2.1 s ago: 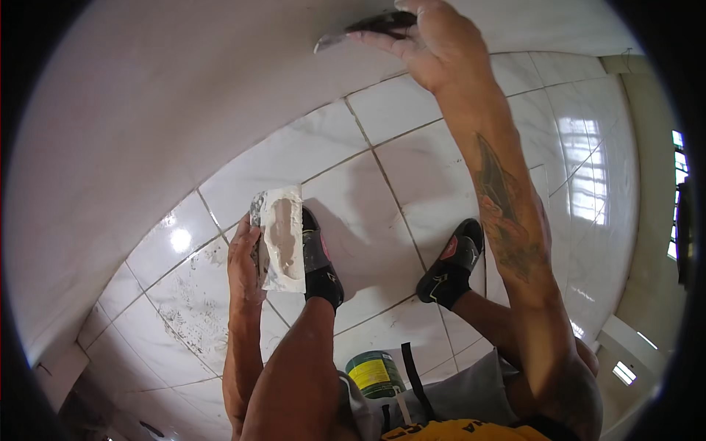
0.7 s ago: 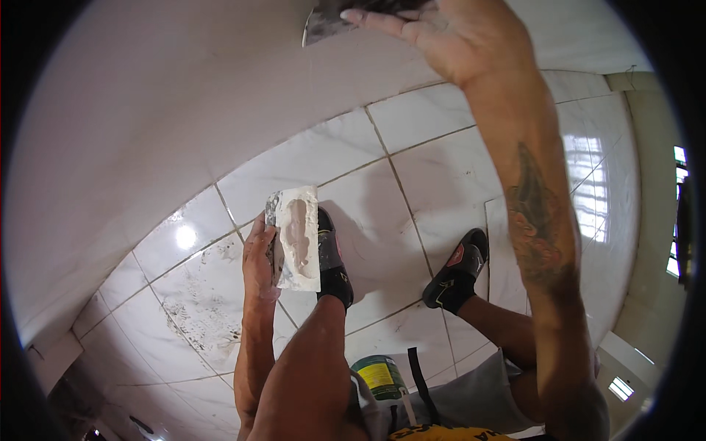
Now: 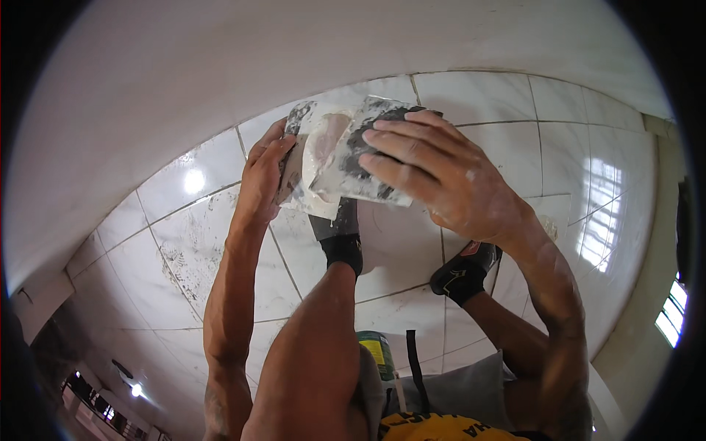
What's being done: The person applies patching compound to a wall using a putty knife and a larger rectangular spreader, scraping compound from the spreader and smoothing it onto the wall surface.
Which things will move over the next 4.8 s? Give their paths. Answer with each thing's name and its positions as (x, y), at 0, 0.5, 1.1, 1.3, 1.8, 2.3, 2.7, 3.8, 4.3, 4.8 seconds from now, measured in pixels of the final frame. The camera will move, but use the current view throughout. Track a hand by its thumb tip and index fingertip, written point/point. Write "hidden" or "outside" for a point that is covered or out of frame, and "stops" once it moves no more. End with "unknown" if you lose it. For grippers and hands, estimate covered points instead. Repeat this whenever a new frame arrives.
rectangular spreader loaded with white compound: (316, 157) (327, 167) (289, 181) (285, 197) (291, 205) (285, 206) (281, 207) (281, 208) stops
dark steel putty knife: (381, 151) (383, 160) (393, 117) (379, 104) (365, 74) (375, 94) (377, 72) (407, 46) (351, 97) (353, 58)
left hand: (288, 136)/(298, 120) (304, 142)/(313, 128) (266, 166)/(267, 154) (261, 182)/(262, 170) (264, 189)/(264, 174) (258, 189)/(264, 173) (255, 192)/(263, 172) (252, 192)/(261, 174) stops
right hand: (406, 177)/(380, 157) (401, 193)/(376, 180) (412, 114)/(403, 107) (394, 103)/(388, 100) (392, 61)/(383, 65) (390, 93)/(381, 92) (402, 65)/(391, 63) (440, 43)/(422, 43) (372, 88)/(357, 86) (386, 39)/(372, 41)

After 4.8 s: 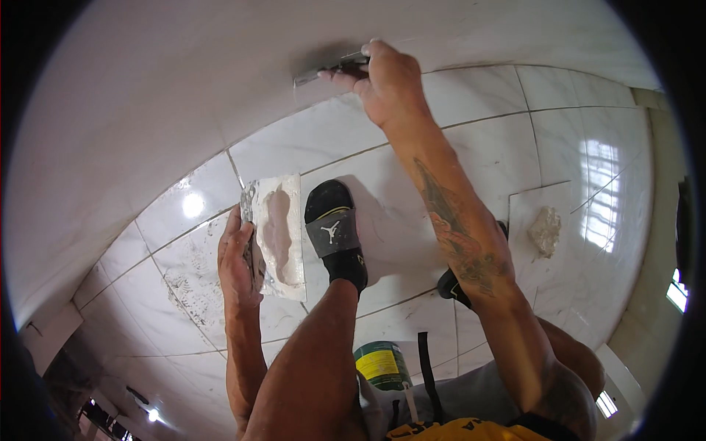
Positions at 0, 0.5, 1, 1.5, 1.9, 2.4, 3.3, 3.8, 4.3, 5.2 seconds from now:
rectangular spreader loaded with white compound: (274, 236) (277, 233) (277, 234) (282, 236) (274, 237) (264, 244) (233, 261) (220, 430) outside outside
dark steel putty knife: (334, 69) (414, 61) (384, 86) (424, 6) (428, 66) (322, 116) outside hidden outside (545, 405)
left hand: (244, 224)/(250, 199) (248, 220)/(255, 197) (249, 220)/(254, 193) (254, 224)/(259, 197) (244, 225)/(250, 200) (235, 233)/(241, 206) (202, 264)/(206, 230) outside/(173, 426) outside outside
right hand: (367, 46)/(352, 50) (477, 57)/(446, 42) (404, 74)/(393, 73) outside (497, 63)/(468, 48) (339, 105)/(327, 104) unknown

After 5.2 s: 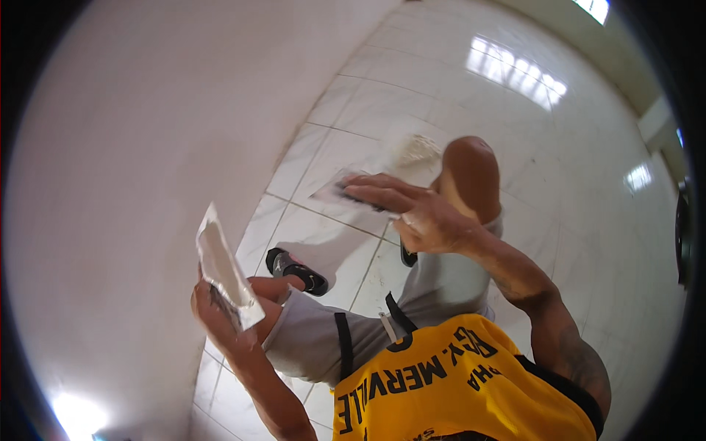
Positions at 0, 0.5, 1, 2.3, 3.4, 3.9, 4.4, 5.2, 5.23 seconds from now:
rectangular spreader loaded with white compound: (226, 271) (238, 263) (242, 264) (277, 249) (259, 240) (261, 177) (310, 139) (386, 18) (391, 15)
dark steel putty knife: (353, 192) (360, 182) (335, 191) (362, 207) (344, 186) (348, 211) (363, 197) (421, 90) (427, 89)
green can with yellow label: (389, 319) (389, 319) (389, 319) (389, 319) (389, 319) (389, 319) (389, 319) (422, 318) (424, 319)
left hand: (212, 283)/(220, 279) (231, 281)/(210, 274) (213, 280)/(218, 267) (246, 253)/(257, 234) (235, 247)/(247, 237) (235, 197)/(237, 180) (274, 188)/(275, 177) (424, 335)/(423, 337) (417, 342)/(416, 344)
right hand: (400, 217)/(353, 188) (406, 213)/(355, 178) (379, 222)/(327, 187) (399, 228)/(357, 203) (365, 189)/(364, 191) (354, 196)/(340, 192) (365, 159)/(355, 165) (452, 37)/(437, 25) (435, 37)/(435, 32)

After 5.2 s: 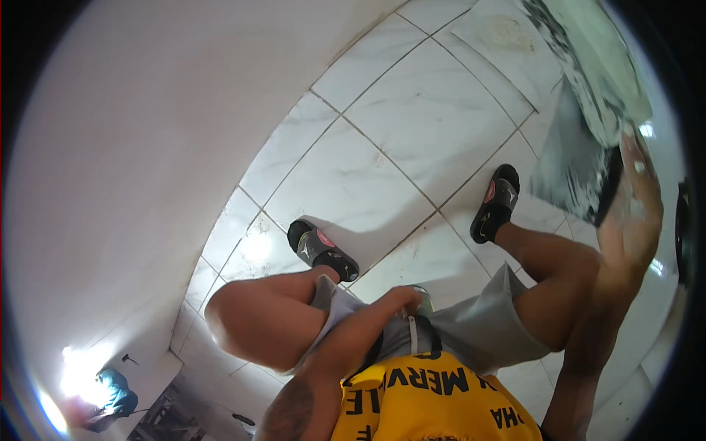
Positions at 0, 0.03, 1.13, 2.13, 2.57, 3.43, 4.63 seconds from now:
rectangular spreader loaded with white compound: (590, 64) (592, 63) outside outside outside outside outside
dark steel putty knife: (576, 160) (579, 161) (392, 14) (404, 2) outside outside outside
green can with yellow label: (418, 300) (419, 301) (439, 275) hidden hidden (449, 250) (470, 207)
left hand: (416, 315)/(413, 316) (406, 320)/(404, 321) (450, 291)/(453, 286) (445, 255)/(451, 252) (445, 230)/(442, 223) (476, 233)/(474, 233) (344, 99)/(345, 95)
right hand: (639, 165)/(629, 128) (628, 145)/(617, 119) outside outside outside outside outside

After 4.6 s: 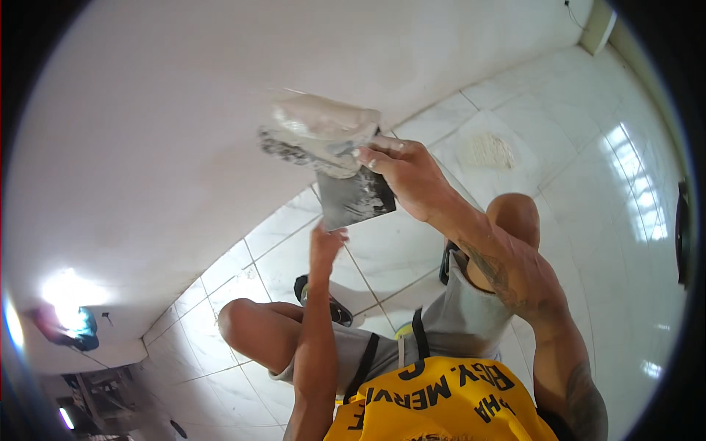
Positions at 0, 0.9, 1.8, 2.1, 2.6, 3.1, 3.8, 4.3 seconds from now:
rectangular spreader loaded with white compound: (320, 132) (269, 138) (278, 184) (284, 188) (282, 190) (286, 190) (287, 179) (285, 183)
dark steel putty knife: (355, 194) (359, 205) (317, 199) (320, 206) (313, 214) (321, 194) (331, 119) (304, 190)
left hand: (329, 232)/(333, 226) (221, 138)/(238, 124) (245, 168)/(268, 160) (250, 170)/(272, 164) (255, 171)/(275, 168) (260, 168)/(278, 167) (258, 168)/(276, 162) (261, 168)/(281, 160)
right hand: (350, 153)/(340, 157) (368, 194)/(351, 177) (368, 190)/(320, 194) (364, 213)/(330, 211) (357, 214)/(316, 220) (392, 174)/(327, 200) (374, 114)/(351, 109) (373, 166)/(292, 193)

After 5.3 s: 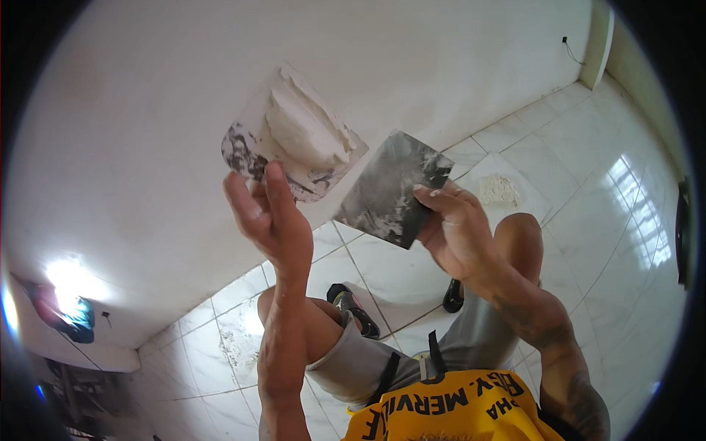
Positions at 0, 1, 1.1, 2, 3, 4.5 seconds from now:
rectangular spreader loaded with white compound: (293, 135) (332, 181) (331, 183) (330, 210) (280, 280) (313, 240)
dark steel putty knife: (394, 190) (385, 184) (383, 186) (380, 206) (384, 193) (375, 235)
left hand: (274, 169)/(257, 163) (305, 218)/(297, 201) (313, 219)/(303, 199) (309, 239)/(317, 219) (265, 292)/(255, 276) (293, 230)/(305, 208)
right hand: (424, 188)/(409, 179) (423, 176)/(401, 172) (423, 178)/(401, 174) (421, 206)/(399, 190) (434, 196)/(408, 177) (386, 257)/(357, 225)

